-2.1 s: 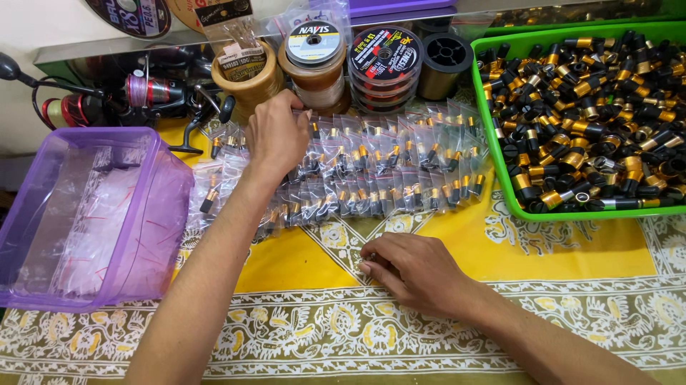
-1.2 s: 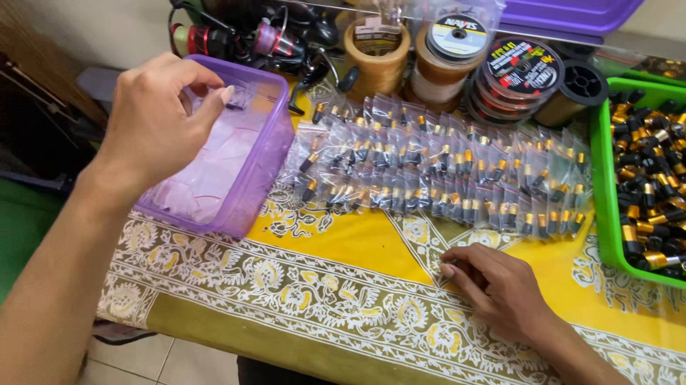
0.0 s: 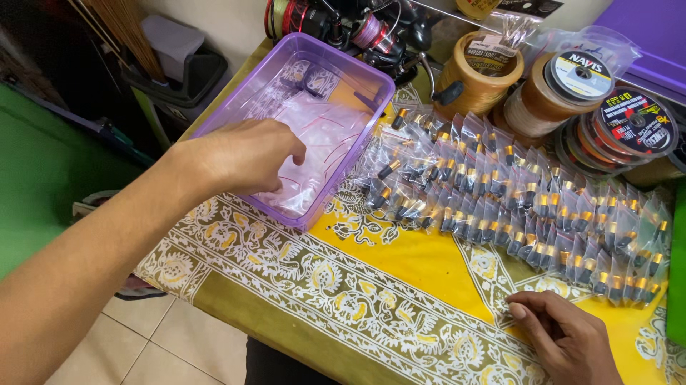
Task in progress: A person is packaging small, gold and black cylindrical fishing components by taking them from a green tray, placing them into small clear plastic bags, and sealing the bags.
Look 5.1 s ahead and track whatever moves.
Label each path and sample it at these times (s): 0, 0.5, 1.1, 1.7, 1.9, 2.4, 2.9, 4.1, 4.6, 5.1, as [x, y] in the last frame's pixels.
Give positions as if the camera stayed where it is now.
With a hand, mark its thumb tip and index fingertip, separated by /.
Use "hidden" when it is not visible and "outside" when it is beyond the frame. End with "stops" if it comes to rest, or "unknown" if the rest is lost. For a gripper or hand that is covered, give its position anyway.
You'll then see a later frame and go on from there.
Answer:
small clear zip bag: hidden hidden [267, 107] [279, 102] [306, 91] [534, 278] [553, 301] [540, 310] [547, 311] [547, 312]
left hand: [266, 188]/[297, 164] [273, 146]/[271, 156] [274, 115]/[283, 101] [294, 104]/[256, 102] [326, 99]/[291, 112] [537, 279]/[543, 273] [548, 304]/[546, 298] [526, 319]/[536, 289] [540, 324]/[538, 300] [537, 319]/[530, 291]
right hand: [517, 310]/[510, 306] [516, 310]/[509, 304] [514, 311]/[509, 304] [513, 311]/[507, 304] [514, 311]/[508, 304] [532, 313]/[526, 306] [576, 314]/[580, 306] [581, 338]/[572, 320] [581, 338]/[565, 322] [594, 342]/[577, 320]

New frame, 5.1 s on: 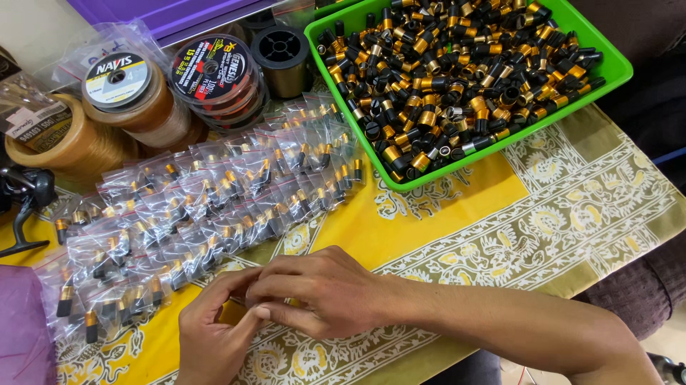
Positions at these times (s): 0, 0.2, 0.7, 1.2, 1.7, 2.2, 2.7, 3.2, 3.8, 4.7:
small clear zip bag: [250, 299] [252, 289] [253, 287] [263, 291] [263, 287] [264, 284] [251, 289] [238, 291] [240, 297] [251, 296]
gold and black cylindrical component: hidden hidden hidden hidden hidden [459, 24] [276, 228] [244, 285] [243, 297] [252, 297]
left hand: [270, 298]/[262, 273] [270, 295]/[258, 263] [270, 292]/[264, 264] [283, 302]/[263, 267] [283, 293]/[265, 266] [284, 294]/[266, 264] [272, 294]/[254, 262] [264, 295]/[247, 265] [271, 303]/[250, 266] [261, 304]/[266, 271]
right hand: [262, 309]/[251, 297] [262, 305]/[258, 292] [258, 300]/[260, 291] [393, 68]/[396, 62] [470, 43]/[473, 29] [463, 28]/[462, 23] [286, 227]/[274, 216] [253, 285]/[254, 272] [257, 298]/[253, 284] [268, 286]/[268, 283]

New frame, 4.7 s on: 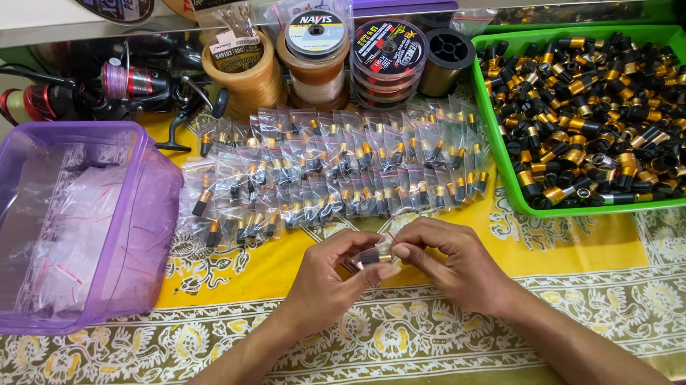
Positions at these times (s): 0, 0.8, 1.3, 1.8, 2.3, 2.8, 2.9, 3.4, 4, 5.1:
small clear zip bag: [374, 257] [376, 259] [379, 263] [382, 262] [382, 269] [382, 268] [380, 268] [385, 245] [258, 141] hidden
gold and black cylindrical component: [374, 258] [375, 262] [377, 267] [382, 266] [382, 275] [383, 275] [381, 275] [377, 256] [259, 153] hidden
left hand: [388, 266]/[387, 241] [374, 250]/[379, 246] [376, 249]/[376, 251] [384, 257]/[389, 252] [380, 255]/[378, 261] [372, 250]/[376, 258] [371, 248]/[375, 257] [381, 258]/[379, 245] [253, 158]/[260, 157] [220, 127]/[212, 127]
right hand: [396, 253]/[390, 251] [396, 253]/[392, 250] [396, 255]/[398, 256] [389, 261]/[387, 254] [394, 261]/[391, 266] [398, 257]/[406, 265] [399, 257]/[407, 264] [409, 236]/[406, 245] [395, 246]/[389, 256] [388, 257]/[381, 263]

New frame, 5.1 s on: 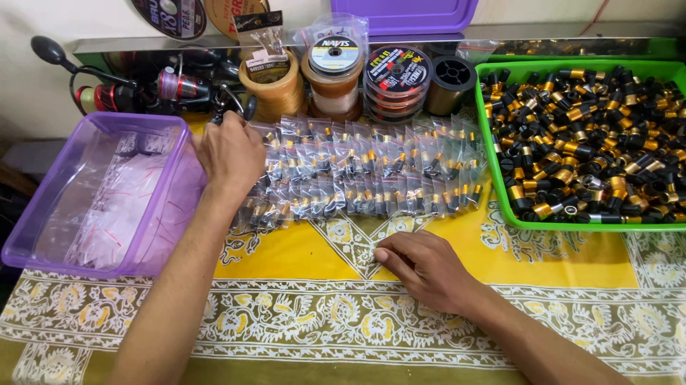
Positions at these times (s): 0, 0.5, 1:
left hand: [249, 129]/[243, 129] [164, 113]/[163, 111] [97, 191]/[139, 153]

